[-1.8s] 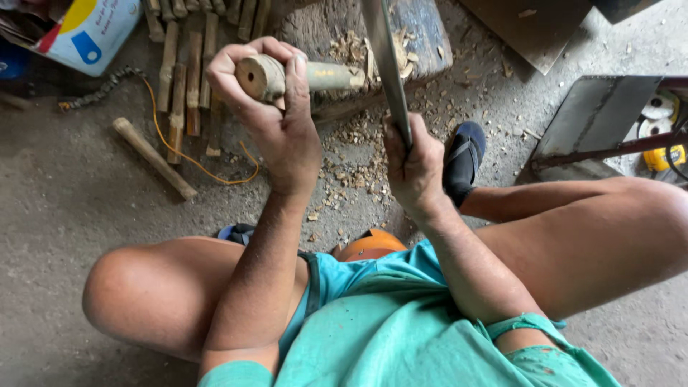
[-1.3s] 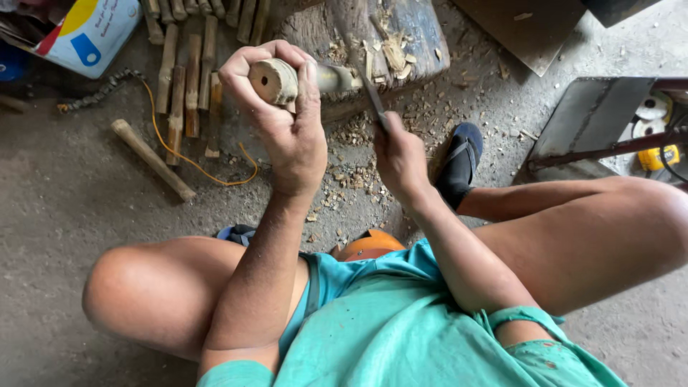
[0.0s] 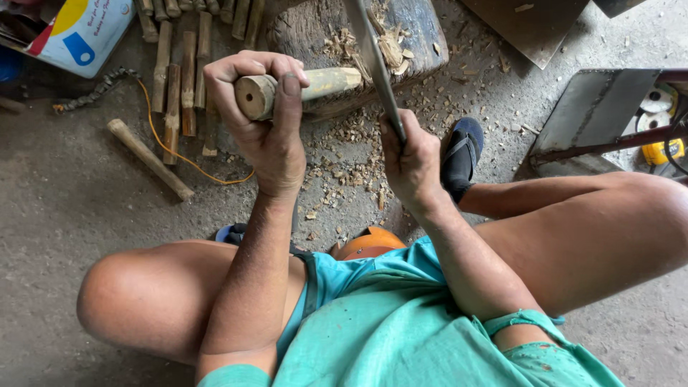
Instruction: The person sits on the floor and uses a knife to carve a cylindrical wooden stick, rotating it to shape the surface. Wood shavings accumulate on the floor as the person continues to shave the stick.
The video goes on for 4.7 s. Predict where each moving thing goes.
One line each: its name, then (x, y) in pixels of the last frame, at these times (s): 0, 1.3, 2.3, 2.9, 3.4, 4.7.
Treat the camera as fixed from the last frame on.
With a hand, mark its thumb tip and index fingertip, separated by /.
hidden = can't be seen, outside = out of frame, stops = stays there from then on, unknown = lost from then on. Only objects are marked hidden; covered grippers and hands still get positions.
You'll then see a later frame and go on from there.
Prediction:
machete with reddish-brown handle: (381, 81) (375, 84) (376, 100) (388, 101) (365, 112) (368, 85)
bamboo stick with metal ferrule: (303, 87) (304, 84) (337, 49) (299, 101) (261, 76) (302, 72)
left hand: (289, 79)/(266, 83) (302, 77)/(275, 75) (349, 103)/(339, 91) (284, 134)/(258, 122) (226, 98)/(182, 70) (269, 50)/(255, 43)
right hand: (388, 128)/(387, 128) (385, 118)/(388, 124) (382, 144)/(377, 149) (390, 134)/(386, 131) (379, 151)/(373, 149) (385, 143)/(388, 129)

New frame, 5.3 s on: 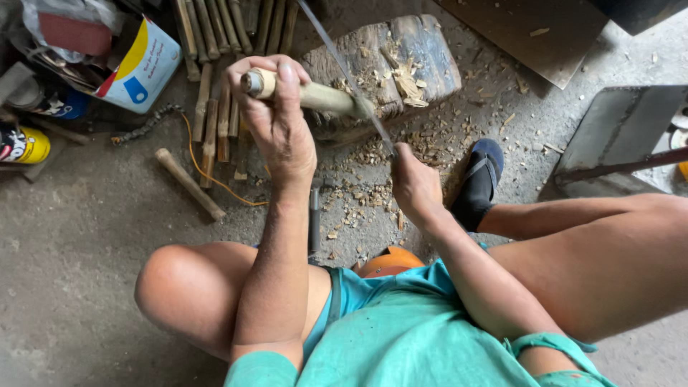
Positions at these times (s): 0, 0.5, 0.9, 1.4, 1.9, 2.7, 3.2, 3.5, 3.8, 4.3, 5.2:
machete with reddish-brown handle: (370, 116) (376, 117) (381, 117) (405, 97) (392, 101) (381, 116) (373, 111) (377, 107) (383, 104) (382, 112) (386, 103)
left hand: (283, 76)/(277, 81) (283, 78)/(279, 87) (285, 74)/(279, 85) (290, 71)/(278, 77) (293, 75)/(277, 83) (290, 78)/(272, 82) (282, 79)/(269, 82) (285, 73)/(270, 76) (290, 78)/(274, 84) (295, 77)/(286, 86) (309, 77)/(295, 86)
right hand: (393, 159)/(396, 157) (392, 155)/(396, 155) (390, 154)/(389, 149) (409, 149)/(409, 145) (403, 156)/(400, 153) (393, 157)/(394, 160) (388, 150)/(396, 152) (391, 154)/(394, 155) (393, 145)/(397, 149) (396, 151)/(400, 153) (400, 145)/(402, 146)

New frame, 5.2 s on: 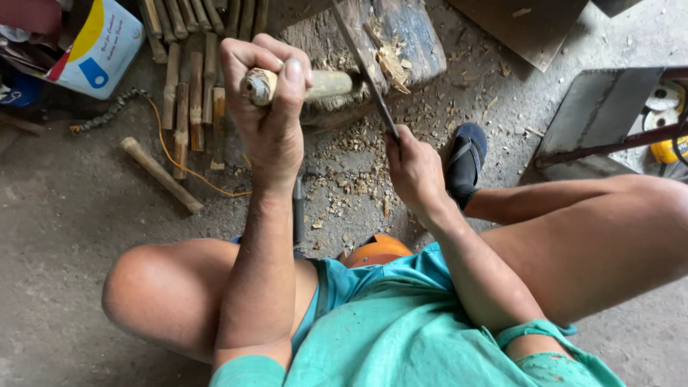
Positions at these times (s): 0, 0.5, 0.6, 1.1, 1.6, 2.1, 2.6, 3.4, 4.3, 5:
machete with reddish-brown handle: (373, 91) (371, 96) (377, 96) (480, 81) (366, 93) (422, 74) (397, 86) (364, 87) (362, 91) (379, 93)
bamboo stick with metal ferrule: (308, 85) (306, 94) (307, 90) (304, 82) (304, 91) (314, 97) (318, 103) (308, 88) (300, 85) (304, 79)
left hand: (300, 62)/(283, 72) (301, 66)/(282, 75) (303, 79)/(281, 75) (287, 58)/(271, 63) (300, 60)/(288, 73) (312, 68)/(305, 76) (315, 62)/(305, 66) (303, 68)/(292, 76) (301, 68)/(294, 67) (309, 71)/(293, 72)
right hand: (387, 135)/(390, 135) (380, 140)/(376, 142) (386, 141)/(381, 146) (426, 157)/(419, 154) (380, 142)/(380, 149) (418, 133)/(411, 137) (398, 128)/(395, 138) (379, 139)/(382, 140) (382, 136)/(381, 135) (381, 148)/(379, 156)

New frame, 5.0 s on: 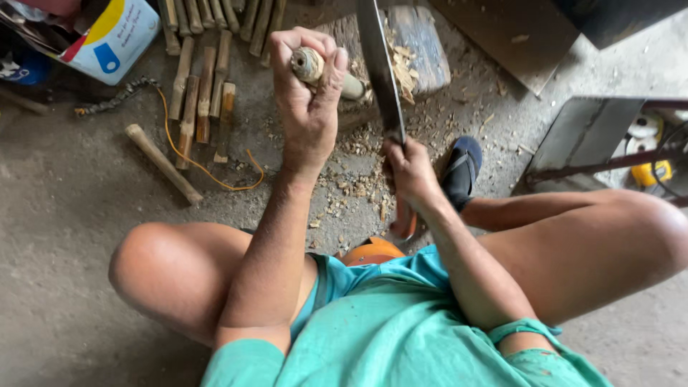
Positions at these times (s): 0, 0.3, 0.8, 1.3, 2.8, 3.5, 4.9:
machete with reddish-brown handle: (388, 102) (393, 117) (420, 104) (429, 99) (393, 103) (386, 105) (386, 95)
bamboo stick with metal ferrule: (331, 77) (340, 95) (345, 96) (347, 97) (331, 89) (337, 89) (335, 99)
left hand: (336, 71)/(321, 70) (343, 71)/(327, 72) (357, 72)/(340, 75) (361, 76)/(342, 77) (328, 66)/(316, 69) (342, 62)/(325, 65) (340, 74)/(321, 83)
right hand: (387, 154)/(384, 162) (402, 140)/(392, 150) (397, 145)/(394, 153) (400, 143)/(395, 144) (392, 146)/(392, 145) (385, 153)/(379, 153) (396, 148)/(396, 148)

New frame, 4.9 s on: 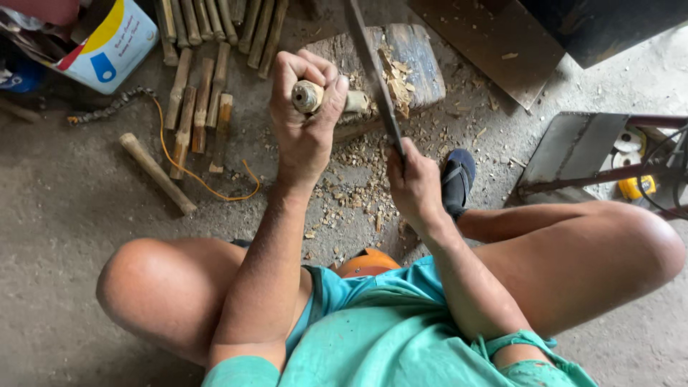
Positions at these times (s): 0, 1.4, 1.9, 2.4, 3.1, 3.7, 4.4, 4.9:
machete with reddish-brown handle: (383, 97) (400, 82) (416, 72) (400, 72) (421, 66) (406, 69) (373, 107) (376, 101)
bamboo stick with metal ferrule: (333, 100) (333, 84) (334, 85) (341, 88) (326, 92) (325, 94) (323, 99) (285, 64)
left hand: (339, 76)/(320, 84) (337, 74)/(322, 76) (337, 71)/(319, 85) (348, 73)/(328, 88) (323, 75)/(306, 89) (330, 84)/(311, 93) (347, 90)/(327, 79) (283, 79)/(302, 62)
right hand: (393, 150)/(392, 150) (396, 132)/(395, 137) (403, 129)/(399, 132) (395, 128)/(390, 131) (411, 131)/(400, 135) (397, 126)/(395, 131) (382, 148)/(380, 154) (378, 148)/(375, 156)

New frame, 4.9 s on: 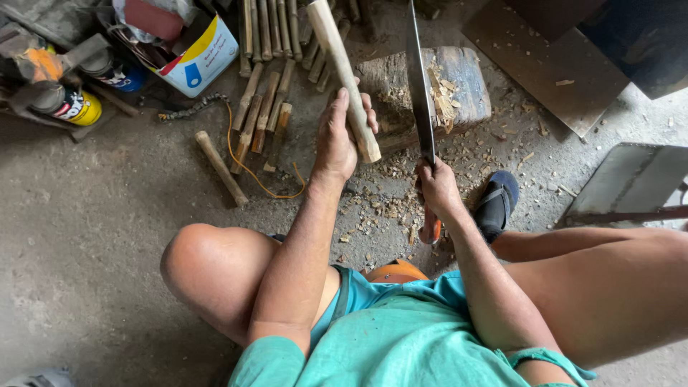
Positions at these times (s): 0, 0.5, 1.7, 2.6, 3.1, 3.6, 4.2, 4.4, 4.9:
machete with reddish-brown handle: (423, 120) (423, 120) (433, 71) (466, 43) (461, 46) (454, 72) (436, 158) stops
bamboo stick with metal ferrule: (344, 81) (363, 87) (328, 110) (319, 71) (319, 71) hidden hidden hidden hidden
pale bamboo stick: (306, 24) (306, 24) (306, 24) (306, 24) outside hidden hidden hidden hidden
left hand: (341, 93)/(359, 80) (356, 103)/(374, 99) (344, 138)/(325, 129) (319, 50)/(312, 35) (319, 27)/(315, 25) (396, 130)/(389, 76) (413, 111)/(414, 89) (418, 126)/(414, 91) (415, 133)/(415, 117)
right hand: (420, 165)/(417, 172) (417, 167)/(414, 172) (420, 92)/(414, 96) (442, 102)/(434, 109) (440, 103)/(433, 109) (432, 129)/(430, 130) (431, 194)/(425, 203) stops

